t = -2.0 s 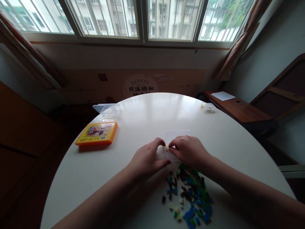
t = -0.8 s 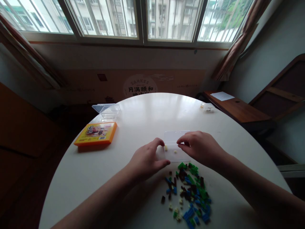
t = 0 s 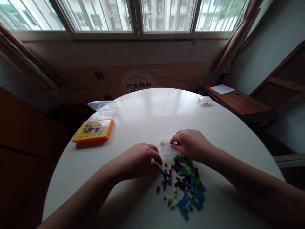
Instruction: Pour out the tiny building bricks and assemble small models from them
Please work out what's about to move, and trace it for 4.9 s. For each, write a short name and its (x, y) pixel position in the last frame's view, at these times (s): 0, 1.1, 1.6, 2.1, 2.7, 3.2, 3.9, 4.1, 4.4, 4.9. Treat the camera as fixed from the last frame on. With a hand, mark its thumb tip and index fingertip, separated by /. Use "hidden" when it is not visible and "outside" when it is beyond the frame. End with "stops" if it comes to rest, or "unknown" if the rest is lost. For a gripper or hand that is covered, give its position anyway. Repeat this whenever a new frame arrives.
left hand: (157, 168)/(162, 170) (152, 168)/(152, 168) (152, 168)/(150, 169) (154, 168)/(151, 170) (154, 154)/(154, 155) (159, 148)/(157, 148) (162, 149)/(158, 150) (162, 149)/(158, 150) (162, 149)/(157, 151) (162, 151)/(156, 153)
right hand: (174, 145)/(172, 146) (186, 170)/(191, 179) (185, 168)/(190, 176) (180, 171)/(185, 177) (169, 146)/(174, 151) (168, 145)/(167, 147) (170, 142)/(167, 143) (167, 145)/(167, 146) stops

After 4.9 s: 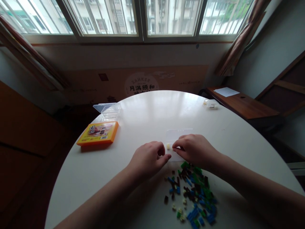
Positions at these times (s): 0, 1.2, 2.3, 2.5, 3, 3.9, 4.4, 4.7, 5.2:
tiny cream brick: (179, 151) (179, 151) (179, 151) (179, 151) (175, 149) (173, 148) stops

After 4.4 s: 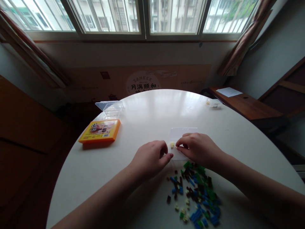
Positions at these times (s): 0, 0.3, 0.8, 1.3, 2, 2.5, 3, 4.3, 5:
tiny cream brick: (168, 179) (168, 179) (168, 179) (168, 179) (168, 179) (168, 179) hidden (179, 158) (176, 144)
left hand: (171, 155)/(165, 157) (171, 155)/(165, 156) (171, 155)/(165, 156) (171, 155)/(166, 157) (171, 155)/(165, 156) (166, 172)/(169, 173) (165, 174)/(171, 177) (179, 159)/(178, 159) (172, 151)/(166, 146)
right hand: (179, 147)/(177, 148) (178, 146)/(176, 148) (177, 147)/(176, 149) (177, 146)/(176, 148) (178, 145)/(177, 147) (185, 149)/(184, 152) (191, 156)/(191, 159) (182, 159)/(179, 162) (181, 144)/(180, 147)

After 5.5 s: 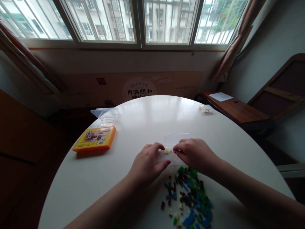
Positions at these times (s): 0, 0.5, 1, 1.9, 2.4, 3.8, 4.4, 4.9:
left hand: (167, 162)/(164, 151) (168, 162)/(165, 151) (168, 162)/(165, 152) (168, 162)/(165, 152) (168, 162)/(165, 152) (171, 192)/(174, 198) (174, 160)/(171, 159) (175, 160)/(171, 160)
right hand: (176, 151)/(174, 154) (175, 154)/(172, 156) (175, 151)/(171, 153) (174, 152)/(170, 153) (175, 152)/(171, 153) (185, 167)/(194, 172) (181, 157)/(177, 157) (176, 161)/(174, 160)

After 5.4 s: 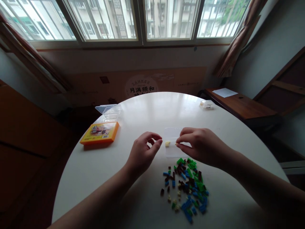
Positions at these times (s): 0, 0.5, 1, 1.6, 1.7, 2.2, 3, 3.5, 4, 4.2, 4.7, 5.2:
tiny cream brick: (176, 144) (173, 146) (171, 146) (170, 144) (171, 144) (170, 144) (170, 144) (169, 144) stops
left hand: (163, 141)/(162, 142) (167, 152)/(167, 142) stops
right hand: (179, 145)/(177, 148) (175, 144)/(176, 148) (176, 146)/(172, 147) (175, 146)/(174, 149) (176, 146)/(173, 149) (176, 145)/(172, 148) (175, 146)/(172, 148) (175, 146)/(171, 148) (177, 148)/(171, 148) (177, 149)/(170, 150) (176, 149)/(171, 152) (174, 148)/(168, 149)

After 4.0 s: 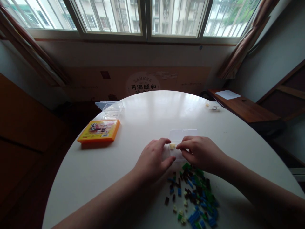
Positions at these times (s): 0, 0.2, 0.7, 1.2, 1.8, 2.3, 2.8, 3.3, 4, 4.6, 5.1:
left hand: (173, 158)/(172, 145) (173, 159)/(172, 145) (173, 158)/(172, 145) (173, 158)/(172, 145) (173, 158)/(172, 145) (173, 158)/(172, 145) (172, 158)/(172, 145) (172, 158)/(172, 145) (173, 158)/(171, 145) (168, 173)/(167, 177) (172, 206)/(176, 214)
right hand: (183, 151)/(176, 151) (183, 152)/(175, 153) (181, 152)/(176, 155) (180, 151)/(173, 152) (182, 150)/(173, 151) (180, 148)/(176, 149) (179, 150)/(176, 151) (179, 149)/(176, 151) (181, 148)/(178, 150) (200, 187)/(207, 200) (209, 194)/(204, 218)

